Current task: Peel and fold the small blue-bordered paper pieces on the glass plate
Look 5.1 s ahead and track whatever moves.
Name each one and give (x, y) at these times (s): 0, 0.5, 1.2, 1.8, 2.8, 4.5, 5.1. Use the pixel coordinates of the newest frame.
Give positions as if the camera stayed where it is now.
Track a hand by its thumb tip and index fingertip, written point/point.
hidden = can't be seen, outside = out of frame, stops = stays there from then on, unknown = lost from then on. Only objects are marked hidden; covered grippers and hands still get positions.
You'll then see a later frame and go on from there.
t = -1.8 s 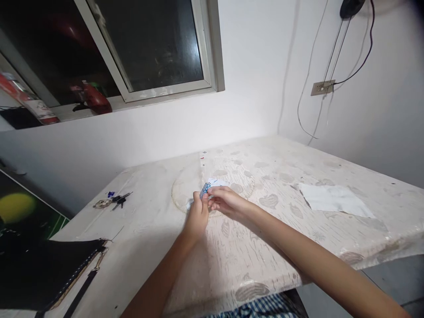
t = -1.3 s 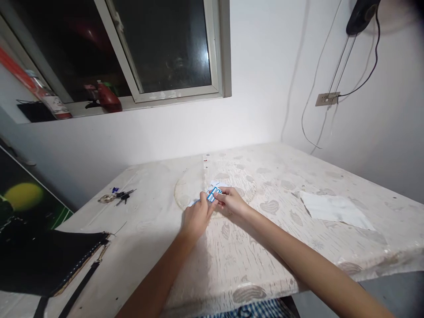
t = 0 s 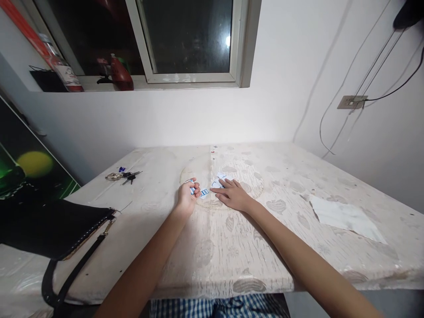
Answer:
stack of blue-bordered paper pieces: (193, 190) (193, 190) (193, 191) (195, 191) (197, 192) (217, 201) (214, 198)
small blue-bordered paper piece: hidden (217, 185) (213, 192) (210, 198) (212, 196) (218, 196) hidden
left hand: (196, 187)/(194, 179) (195, 187)/(193, 179) (196, 187)/(195, 179) (198, 188)/(197, 180) (201, 189)/(199, 181) (217, 187)/(224, 193) (214, 186)/(220, 192)

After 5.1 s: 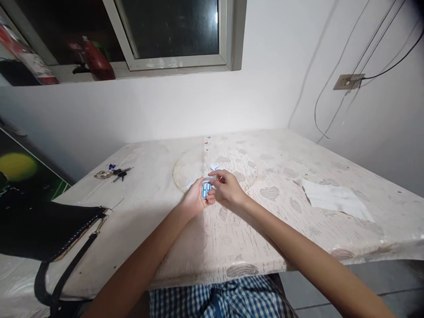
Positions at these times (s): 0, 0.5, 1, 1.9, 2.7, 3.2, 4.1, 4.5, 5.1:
stack of blue-bordered paper pieces: (206, 190) (191, 181) (190, 181) (209, 192) (207, 195) (190, 181) stops
left hand: (206, 178)/(211, 184) (189, 174)/(193, 174) (189, 174)/(193, 174) (211, 180)/(216, 184) (211, 180)/(212, 186) (189, 175)/(193, 174) stops
right hand: (213, 180)/(208, 176) (207, 191)/(208, 190) (206, 190)/(207, 188) (213, 178)/(210, 174) (211, 185)/(206, 182) (209, 192)/(211, 192) (216, 184)/(209, 179) (218, 190)/(207, 184) (215, 185)/(213, 185)

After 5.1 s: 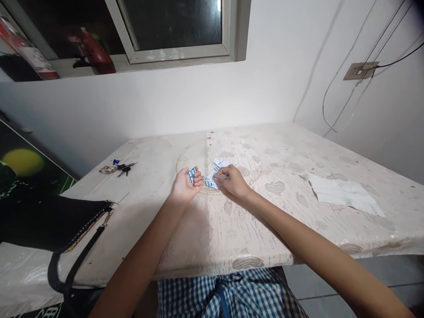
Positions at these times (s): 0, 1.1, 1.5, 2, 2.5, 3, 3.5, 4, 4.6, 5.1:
stack of blue-bordered paper pieces: (193, 175) (211, 188) (209, 186) (195, 176) (196, 177) (197, 177) (209, 186) stops
small blue-bordered paper piece: hidden hidden hidden (213, 181) (212, 182) (218, 171) (213, 172) (213, 183) hidden hidden
left hand: (192, 169)/(195, 169) (215, 176)/(219, 177) (212, 174)/(215, 178) (194, 170)/(197, 169) (195, 170)/(199, 169) (196, 170)/(200, 170) (212, 174)/(219, 177) (215, 176)/(218, 180) (217, 178)/(218, 182) (218, 179)/(216, 184)
right hand: (219, 179)/(216, 179) (211, 180)/(209, 177) (215, 177)/(211, 174) (215, 185)/(215, 185) (220, 181)/(216, 185) (221, 172)/(215, 171) (218, 171)/(214, 170) (217, 177)/(211, 177) (214, 181)/(209, 181) (218, 184)/(208, 183)

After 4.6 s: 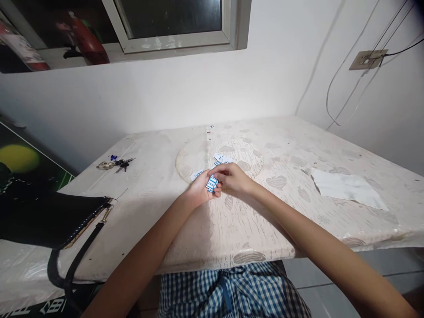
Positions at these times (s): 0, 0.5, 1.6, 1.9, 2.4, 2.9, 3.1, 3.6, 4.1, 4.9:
right hand: (214, 176)/(208, 176) (218, 179)/(208, 178) (214, 181)/(213, 178) (214, 181)/(214, 180) (220, 165)/(221, 165) (218, 168)/(217, 165) (218, 166)/(217, 163) (217, 172)/(214, 167) (215, 176)/(212, 171) (214, 177)/(209, 176)

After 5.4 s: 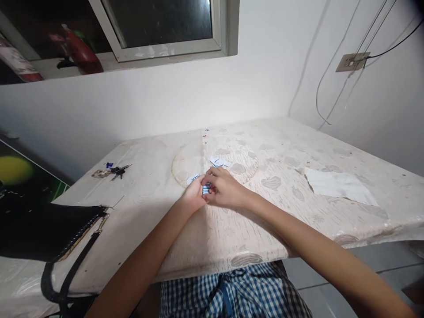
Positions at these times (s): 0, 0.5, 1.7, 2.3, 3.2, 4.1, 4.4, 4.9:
stack of blue-bordered paper pieces: (207, 188) (207, 189) (207, 185) (206, 187) (193, 180) (188, 177) (188, 178) (206, 186)
small blue-bordered paper piece: hidden hidden hidden hidden (209, 182) (205, 184) (208, 172) (208, 181)
right hand: (206, 194)/(203, 186) (208, 192)/(206, 187) (209, 193)/(204, 182) (209, 193)/(206, 187) (214, 180)/(211, 179) (212, 186)/(202, 179) (211, 173)/(211, 161) (214, 176)/(205, 163)

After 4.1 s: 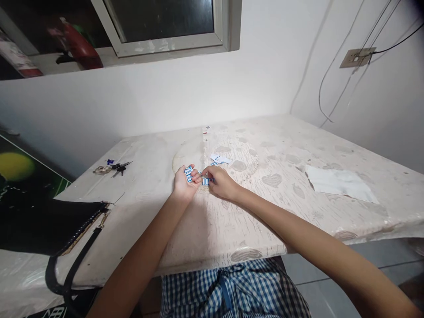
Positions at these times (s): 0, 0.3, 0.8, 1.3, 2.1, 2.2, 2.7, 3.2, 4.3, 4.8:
stack of blue-bordered paper pieces: (189, 174) (189, 174) (207, 183) (208, 187) (191, 173) (192, 173) (202, 178) (208, 184) (190, 173) (192, 174)
small blue-bordered paper piece: (206, 181) (208, 169) (208, 178) hidden hidden hidden hidden hidden hidden hidden
small blue-bordered paper piece: hidden hidden hidden hidden (210, 178) (210, 178) (216, 167) (208, 179) hidden hidden
left hand: (187, 167)/(192, 166) (187, 166)/(192, 166) (209, 169)/(213, 174) (214, 176)/(212, 179) (192, 165)/(196, 166) (193, 165)/(196, 166) (201, 167)/(209, 171) (210, 171)/(214, 176) (187, 165)/(193, 165) (189, 166)/(196, 166)
right hand: (213, 182)/(203, 176) (212, 169)/(212, 158) (215, 173)/(206, 160) (213, 181)/(199, 166) (212, 189)/(215, 183) (213, 187)/(214, 181) (222, 161)/(215, 162) (210, 175)/(207, 175) (208, 184)/(207, 181) (212, 179)/(212, 181)

